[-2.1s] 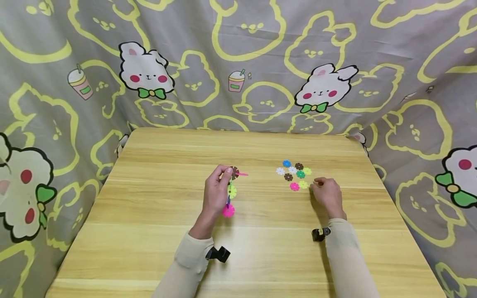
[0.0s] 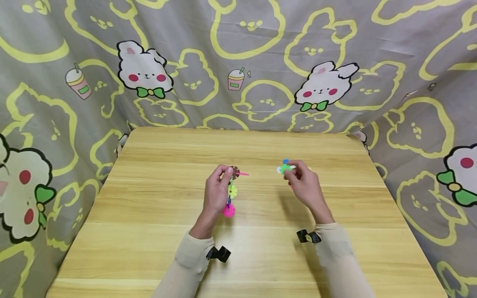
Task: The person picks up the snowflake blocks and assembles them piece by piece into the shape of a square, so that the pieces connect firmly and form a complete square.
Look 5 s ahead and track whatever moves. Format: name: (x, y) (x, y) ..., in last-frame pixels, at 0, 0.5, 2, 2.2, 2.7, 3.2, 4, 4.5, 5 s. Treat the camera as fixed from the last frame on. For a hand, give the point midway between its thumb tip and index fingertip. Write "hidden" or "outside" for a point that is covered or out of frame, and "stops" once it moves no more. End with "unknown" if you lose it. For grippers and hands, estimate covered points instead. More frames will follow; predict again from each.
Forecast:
light green snowflake block: (284, 169) (259, 175) (253, 176) (253, 177) (251, 176) (248, 177) stops
left hand: (234, 171) (233, 171) (237, 174) (236, 175) (242, 174) stops
right hand: (286, 168) (259, 174) (252, 176) (252, 175) (253, 175) (253, 175) (281, 173) (296, 185) (294, 186)

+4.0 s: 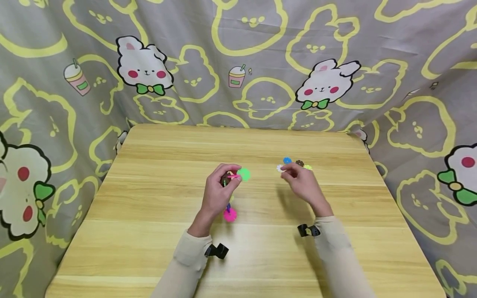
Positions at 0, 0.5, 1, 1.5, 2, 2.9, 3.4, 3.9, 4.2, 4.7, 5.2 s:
pink snowflake block: (296, 184) (296, 184) (295, 184) (297, 187) (279, 181) (265, 176) (264, 177) (264, 179) (263, 180) stops
right hand: (282, 172) (296, 184) (294, 184) (296, 188) (276, 185) (263, 178) (260, 180) (259, 182) stops

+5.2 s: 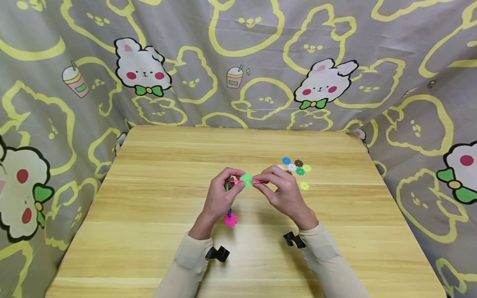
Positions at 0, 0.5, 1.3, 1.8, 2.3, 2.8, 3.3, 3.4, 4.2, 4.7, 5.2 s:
yellow snowflake block: (304, 185) (304, 185) (304, 185) (304, 185) (303, 184) (304, 184) (303, 182) (302, 180) (279, 169) (267, 173) (259, 175)
right hand: (255, 184) (273, 173) (298, 177) (301, 182) (305, 185) (305, 186) (302, 183) (300, 181) (279, 170) (266, 174) (260, 177)

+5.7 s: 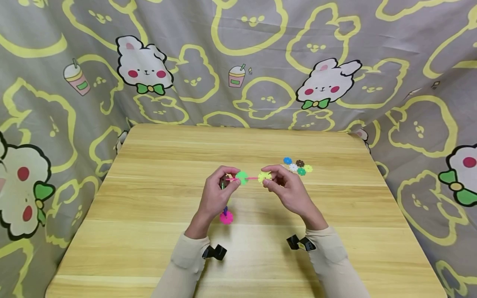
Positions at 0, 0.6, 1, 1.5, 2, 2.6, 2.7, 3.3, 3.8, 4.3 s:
multicolored snowflake block chain: (225, 198) (228, 198) (228, 198) (228, 198) (244, 203) (248, 205) (248, 205) (245, 204) (242, 208) (240, 209)
light green snowflake block: (241, 178) (243, 177) (245, 177) (244, 177) (246, 184) (246, 190) (246, 191) (240, 189) (236, 190) (231, 190)
pink snowflake block: (253, 178) (253, 178) (254, 178) (254, 177) (254, 179) (249, 184) (249, 185) (240, 181) (236, 182) (231, 181)
yellow snowflake block: (265, 177) (263, 177) (263, 176) (262, 173) (260, 173) (254, 176) (254, 176) (245, 173) (240, 173) (235, 172)
left hand: (240, 177) (243, 177) (244, 177) (241, 178) (240, 176) (249, 176) (251, 177) (241, 174) (237, 173) (231, 172)
right hand: (263, 177) (262, 177) (261, 176) (263, 172) (263, 171) (258, 175) (257, 176) (292, 162) (304, 170) (303, 171)

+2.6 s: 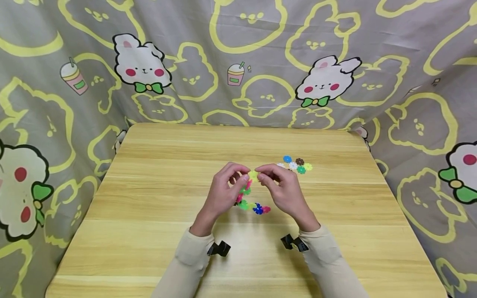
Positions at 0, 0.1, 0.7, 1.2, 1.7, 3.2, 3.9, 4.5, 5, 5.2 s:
multicolored snowflake block chain: (247, 204) (248, 205) (245, 203) (242, 208) (239, 208) (240, 210) (243, 212) (244, 214) (247, 216) (248, 217)
light green snowflake block: (246, 190) (246, 191) (239, 188) (235, 189) (230, 189) (231, 190) (232, 191) (233, 193) stops
pink snowflake block: (249, 184) (249, 184) (239, 180) (235, 181) (230, 180) (231, 181) (231, 181) (232, 182) stops
yellow snowflake block: (253, 175) (253, 176) (245, 173) (240, 173) (234, 172) (234, 172) (235, 172) stops
dark green snowflake block: (301, 169) (301, 169) (301, 169) (301, 169) (300, 170) (298, 178) (262, 170) (246, 175) stops
left hand: (249, 175) (250, 176) (241, 174) (236, 172) (231, 171) (232, 172) (232, 172) (233, 173) (234, 175) (236, 175)
right hand: (257, 175) (257, 175) (292, 161) (304, 168) (303, 169) (298, 179) (263, 170) (248, 178) stops

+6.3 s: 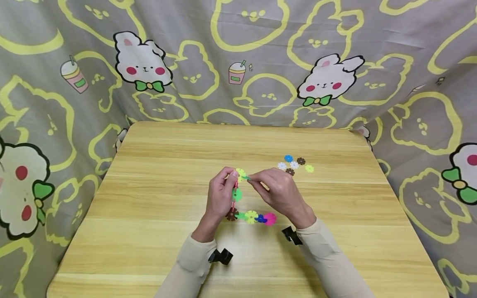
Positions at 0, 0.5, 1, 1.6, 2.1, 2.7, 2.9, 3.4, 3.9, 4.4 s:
light green snowflake block: (237, 195) (234, 193) (230, 192) stops
pink snowflake block: (236, 185) (232, 183) (229, 182) stops
yellow snowflake block: (241, 175) (235, 173) (232, 172) stops
yellow snowflake block: (309, 168) (309, 168) (309, 169) (309, 169) (309, 168) (306, 175) (305, 175) (306, 177) (303, 180) (278, 171)
left hand: (239, 175) (233, 174) (229, 173) stops
right hand: (249, 182) (257, 176) (296, 166) (308, 169) (313, 170) (307, 178) (307, 177) (305, 179) (303, 181) (280, 171)

